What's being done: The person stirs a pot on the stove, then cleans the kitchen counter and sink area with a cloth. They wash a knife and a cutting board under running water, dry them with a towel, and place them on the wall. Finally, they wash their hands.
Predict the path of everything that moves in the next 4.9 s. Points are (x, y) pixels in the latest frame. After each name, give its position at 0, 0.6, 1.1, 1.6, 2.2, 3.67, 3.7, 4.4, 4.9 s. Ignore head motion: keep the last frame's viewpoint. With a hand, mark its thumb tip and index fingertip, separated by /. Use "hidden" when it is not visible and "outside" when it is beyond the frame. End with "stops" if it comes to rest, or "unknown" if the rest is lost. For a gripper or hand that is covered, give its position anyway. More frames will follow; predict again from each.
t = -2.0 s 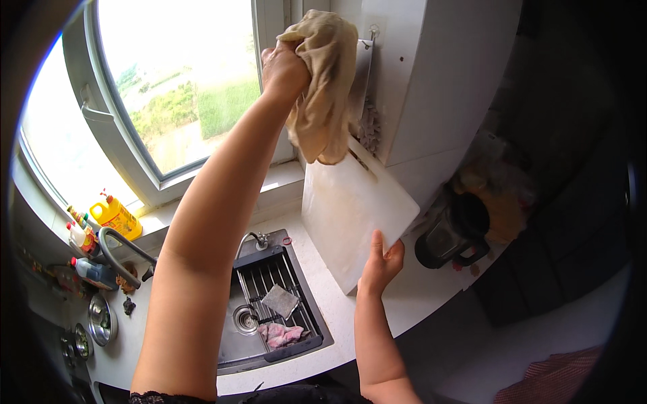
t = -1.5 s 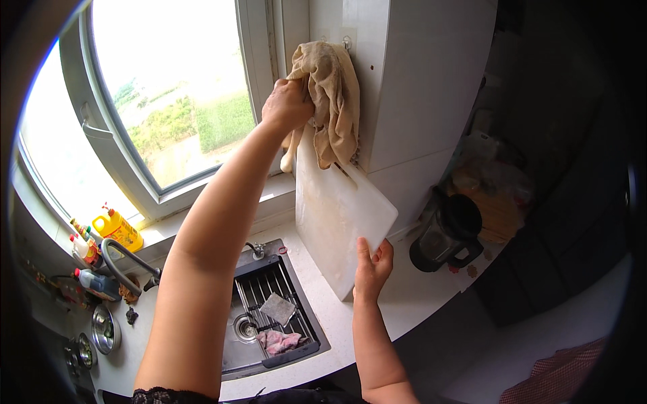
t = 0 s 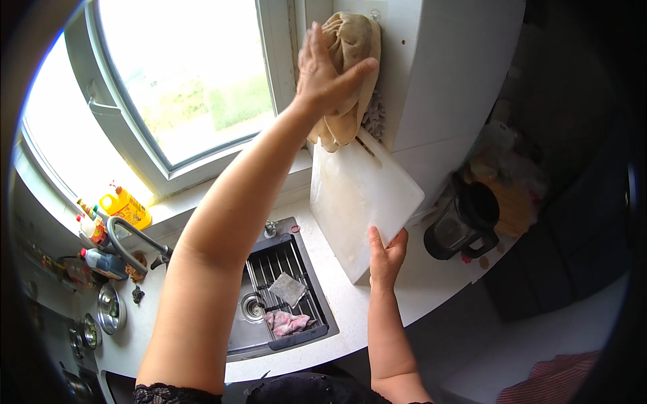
beige towel: (346, 79) (352, 75) (352, 76) (353, 88) (354, 82) (344, 119) stops
pink rag: (288, 323) (288, 323) (288, 323) (288, 323) (288, 323) (277, 323) (277, 322) (311, 262) (393, 264)
left hand: (373, 64)/(316, 25) (331, 59)/(314, 55) (334, 73)/(325, 60) (355, 39)/(349, 23) (340, 74)/(323, 47) (246, 354)/(247, 348) (246, 354)/(247, 348) (252, 353)/(253, 347) (271, 341)/(273, 337)
right hand: (373, 228)/(390, 220) (351, 91)/(373, 53) (354, 97)/(372, 55) (357, 40)/(357, 31) (360, 81)/(354, 51) (286, 331)/(287, 316) (286, 329)/(285, 314) (314, 278)/(312, 268) (387, 259)/(389, 247)

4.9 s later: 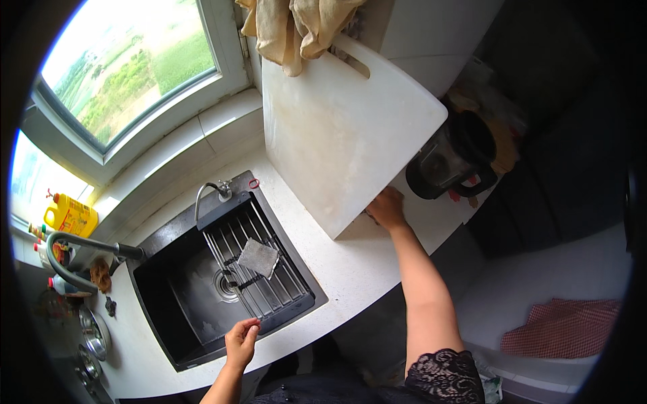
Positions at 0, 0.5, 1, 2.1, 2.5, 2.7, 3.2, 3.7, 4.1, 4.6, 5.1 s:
pink rag: (376, 210) (354, 275) (347, 270) (332, 306) (369, 382) outside (356, 398) (357, 403) outside (248, 345) (192, 380)
left hand: (254, 328)/(255, 322) (254, 344)/(254, 337) (306, 370)/(314, 368) (313, 330)/(323, 330) (335, 361)/(345, 364) (355, 382)/(366, 390) (354, 384)/(356, 388) (357, 392)/(366, 397) (321, 398)/(343, 400) (223, 373)/(236, 369) (198, 393)/(206, 389)
right hand: (366, 204)/(367, 190) (349, 282)/(342, 273) (353, 273)/(338, 266) (327, 315)/(328, 297) (366, 391)/(376, 379) outside (353, 401)/(361, 397) outside/(362, 399) outside/(357, 400) (249, 351)/(245, 342) (197, 386)/(186, 382)

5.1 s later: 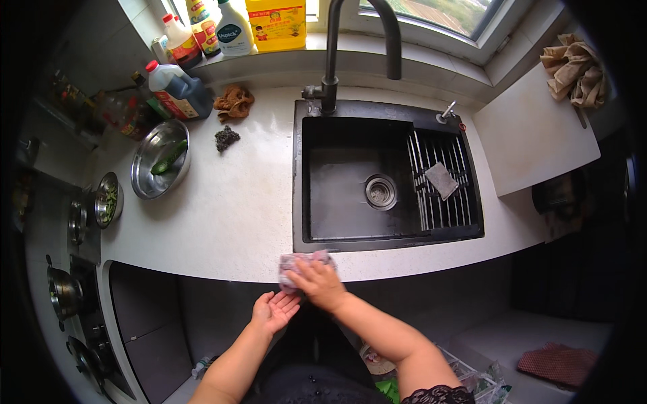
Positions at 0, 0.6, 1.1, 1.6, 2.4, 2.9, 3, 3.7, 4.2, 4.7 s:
pink rag: (302, 269) (284, 172) (293, 109) (393, 93) (365, 96) stops
metal sink strainer basket: (380, 192) (380, 192) (380, 192) (380, 192) (380, 192) (375, 197) (376, 195) (432, 293) (387, 362) (365, 349)
left hand: (275, 291)/(288, 289) (242, 252)/(254, 253) (271, 242)/(275, 241) (303, 215)/(307, 214) (342, 218)/(344, 218) (340, 223)/(342, 223) (341, 222)/(343, 223) (432, 263)/(437, 275) (389, 340)/(384, 347) (381, 343)/(377, 348)
right hand: (305, 279)/(296, 268) (286, 183)/(279, 173) (298, 118)/(293, 110) (390, 107)/(383, 92) (375, 123)/(373, 114) (372, 208)/(371, 208) (375, 206)/(373, 206) (430, 313)/(437, 307) (385, 367)/(385, 366) (361, 355)/(360, 357)

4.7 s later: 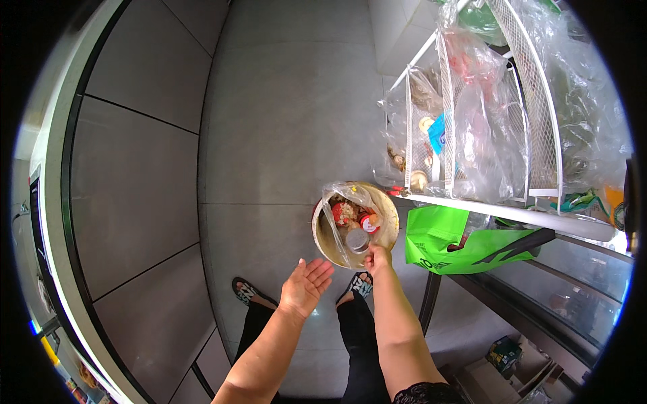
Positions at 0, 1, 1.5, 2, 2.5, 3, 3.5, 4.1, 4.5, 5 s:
metal sink strainer basket: (357, 240) (85, 331) (79, 268) (117, 244) (104, 254) (68, 282) stops
faucet lever handle: (54, 340) (54, 340) (54, 340) (54, 340) (54, 340) (64, 336) (70, 336) (67, 339) (58, 338) (58, 338)
left hand: (304, 258)/(324, 260) (74, 293)/(79, 290) (78, 335)/(78, 321) (86, 341)/(87, 326) (68, 342)/(69, 332) (60, 336)/(61, 330) (69, 290)/(70, 287) (64, 335)/(75, 347) (58, 332)/(64, 338) (89, 322)/(96, 324)
right hand: (368, 247)/(370, 251) (98, 371)/(81, 360) (81, 274)/(84, 271) (118, 257)/(116, 245) (107, 275)/(101, 262) (65, 292)/(69, 301) (63, 294)/(70, 289) (76, 289)/(79, 287) (65, 302)/(68, 303) (78, 286)/(78, 276)

